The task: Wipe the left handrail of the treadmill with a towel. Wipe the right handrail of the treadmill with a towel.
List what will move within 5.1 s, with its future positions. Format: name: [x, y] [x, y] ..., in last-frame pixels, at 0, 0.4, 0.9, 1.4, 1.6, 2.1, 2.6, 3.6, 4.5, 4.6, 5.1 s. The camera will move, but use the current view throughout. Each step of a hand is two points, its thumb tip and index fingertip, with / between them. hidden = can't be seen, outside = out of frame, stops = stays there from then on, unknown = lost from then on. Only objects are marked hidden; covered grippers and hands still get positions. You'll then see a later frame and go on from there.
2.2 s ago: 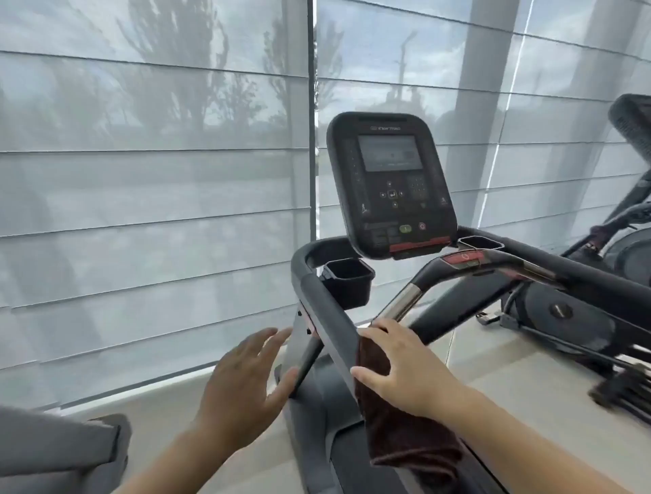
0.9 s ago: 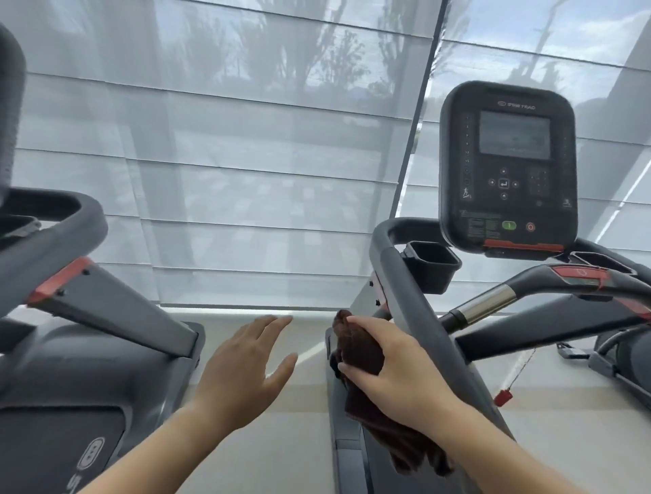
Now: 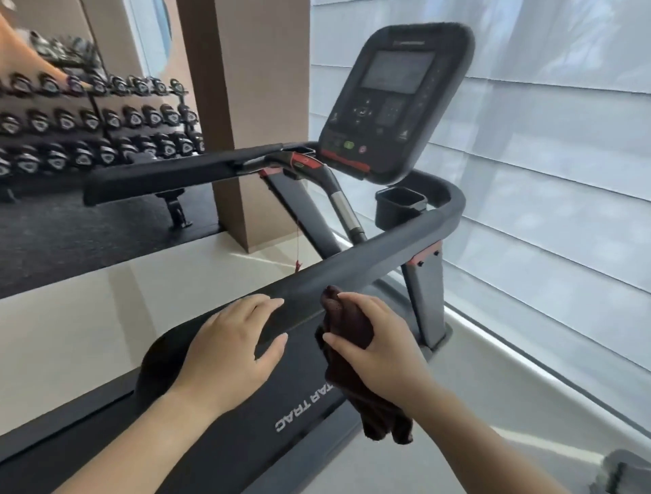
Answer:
dark brown towel: [352, 351] [232, 335] [142, 319] [40, 288] [58, 267] [172, 179] [218, 142] [273, 150] [255, 157] stops
left hand: [284, 335]/[282, 301] [146, 384]/[148, 347] [59, 348]/[76, 312] outside [10, 271]/[25, 245] [152, 161]/[164, 153] [202, 133]/[213, 126] [233, 152]/[241, 150] [231, 157]/[240, 150] stops
right hand: [324, 336]/[332, 298] [208, 335]/[217, 286] [126, 313]/[140, 267] [19, 279]/[36, 241] [40, 257]/[54, 227] [162, 178]/[178, 161] [211, 141]/[226, 128] [258, 159]/[267, 147] [239, 165]/[245, 155] stops

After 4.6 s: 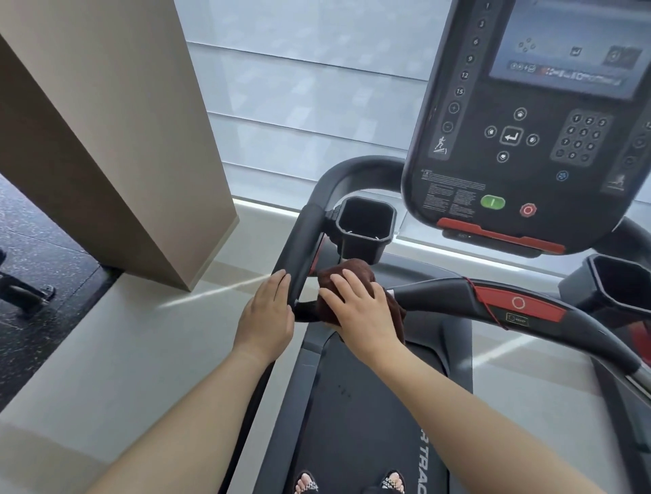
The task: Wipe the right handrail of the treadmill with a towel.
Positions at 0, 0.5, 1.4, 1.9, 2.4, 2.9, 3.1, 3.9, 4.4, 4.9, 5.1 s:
dark brown towel: [354, 290] [356, 291] [511, 303] [526, 297] [597, 333] outside [638, 356] outside outside outside outside
left hand: [287, 306]/[285, 274] [287, 305]/[286, 274] [420, 285]/[426, 265] [465, 292]/[465, 273] [547, 296]/[541, 283] [582, 308]/[563, 315] stops
right hand: [337, 324]/[327, 294] [329, 323]/[326, 292] [488, 314]/[511, 283] [504, 289]/[520, 270] [586, 324]/[604, 307] [648, 350]/outside [629, 347]/[636, 324] outside outside [648, 361]/outside outside

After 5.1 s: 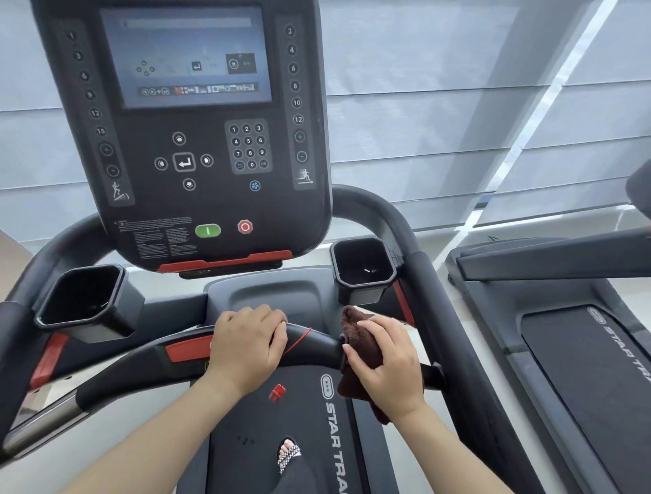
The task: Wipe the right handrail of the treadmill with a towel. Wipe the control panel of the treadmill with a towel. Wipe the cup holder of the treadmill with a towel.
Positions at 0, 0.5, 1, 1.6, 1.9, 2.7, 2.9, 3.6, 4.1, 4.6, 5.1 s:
dark brown towel: [363, 354] [342, 271] [330, 267] [336, 245] [347, 258] [359, 255] [371, 240] [420, 269] [430, 302] [429, 317] [462, 367]
left hand: [279, 322]/[279, 330] [292, 256]/[292, 258] [290, 281]/[298, 261] [296, 255]/[305, 232] [297, 200]/[310, 178] [299, 204]/[316, 182] [299, 205]/[317, 183] [330, 238]/[346, 219] [390, 300]/[398, 274] [386, 325]/[384, 309] [387, 326]/[382, 324]
right hand: [348, 343]/[359, 325] [329, 259]/[341, 243] [319, 274]/[330, 257] [326, 234]/[336, 218] [337, 246]/[344, 228] [351, 257]/[361, 241] [364, 234]/[376, 219] [417, 256]/[429, 237] [419, 302]/[433, 280] [418, 311]/[430, 290] [449, 356]/[469, 334]

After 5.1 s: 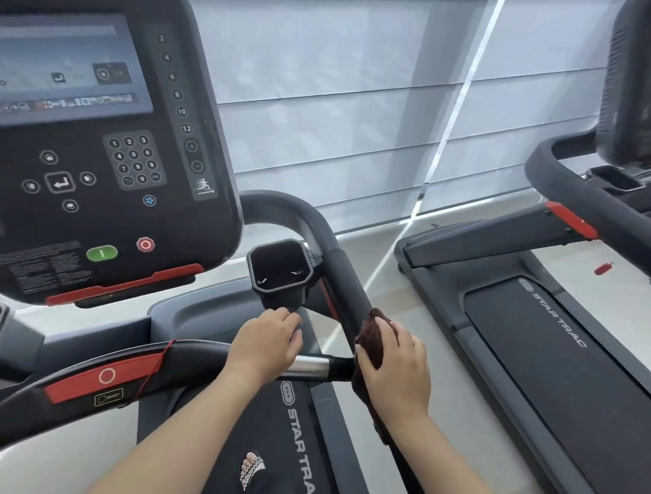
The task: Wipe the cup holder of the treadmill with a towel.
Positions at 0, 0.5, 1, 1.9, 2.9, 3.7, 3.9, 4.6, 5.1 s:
dark brown towel: [371, 356] [413, 434] [443, 475] outside outside hidden hidden hidden outside
left hand: [299, 328]/[297, 326] [350, 356]/[357, 344] [408, 405]/[418, 388] [429, 473]/[436, 429] outside unknown
right hand: [359, 348]/[377, 323] [401, 421]/[416, 385] [426, 467]/[449, 440] outside outside unknown

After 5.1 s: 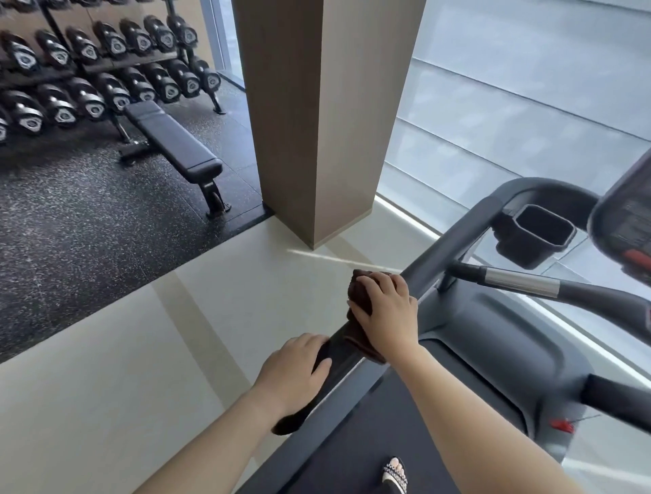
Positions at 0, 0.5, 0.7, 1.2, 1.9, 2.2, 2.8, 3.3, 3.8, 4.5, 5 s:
dark brown towel: [362, 308] [401, 281] [403, 275] [431, 252] [461, 230] [508, 218] [527, 208] [546, 209] [567, 221] [556, 237] [537, 224]
left hand: [329, 354]/[331, 333] [371, 327]/[355, 316] [372, 327]/[357, 318] [407, 285]/[397, 275] [445, 252]/[439, 244] [469, 231]/[461, 223] [502, 207]/[491, 195] [502, 206]/[491, 193] [501, 207]/[490, 193] [500, 207]/[487, 194] [492, 199]/[490, 195]
right hand: [351, 301]/[360, 282] [390, 279]/[392, 259] [389, 277]/[391, 259] [421, 251]/[428, 236] [452, 222]/[461, 210] [506, 209]/[516, 198] [517, 203]/[525, 192] [541, 203]/[549, 194] [557, 218]/[570, 206] [546, 229]/[555, 221] [526, 219]/[529, 208]

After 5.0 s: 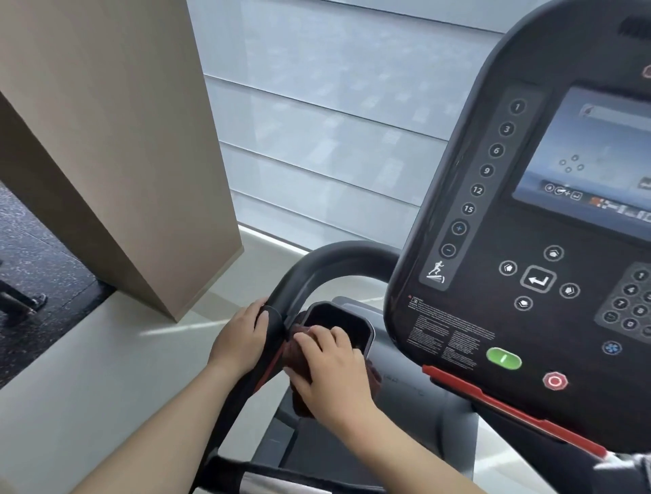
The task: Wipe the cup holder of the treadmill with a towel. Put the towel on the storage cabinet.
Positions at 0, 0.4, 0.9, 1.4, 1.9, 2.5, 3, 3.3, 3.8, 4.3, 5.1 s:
dark brown towel: [305, 365] [329, 334] [326, 346] [317, 366] [333, 379] [323, 483] outside outside hidden hidden hidden
left hand: [263, 311]/[267, 296] [267, 312]/[266, 296] [270, 311]/[267, 298] [269, 314]/[267, 300] [266, 340]/[257, 307] [241, 460]/[248, 410] outside outside unknown
right hand: [287, 366]/[296, 335] [318, 343]/[328, 312] [311, 348]/[322, 319] [307, 375]/[314, 340] [318, 381]/[331, 345] [308, 479]/[335, 428] outside outside unknown

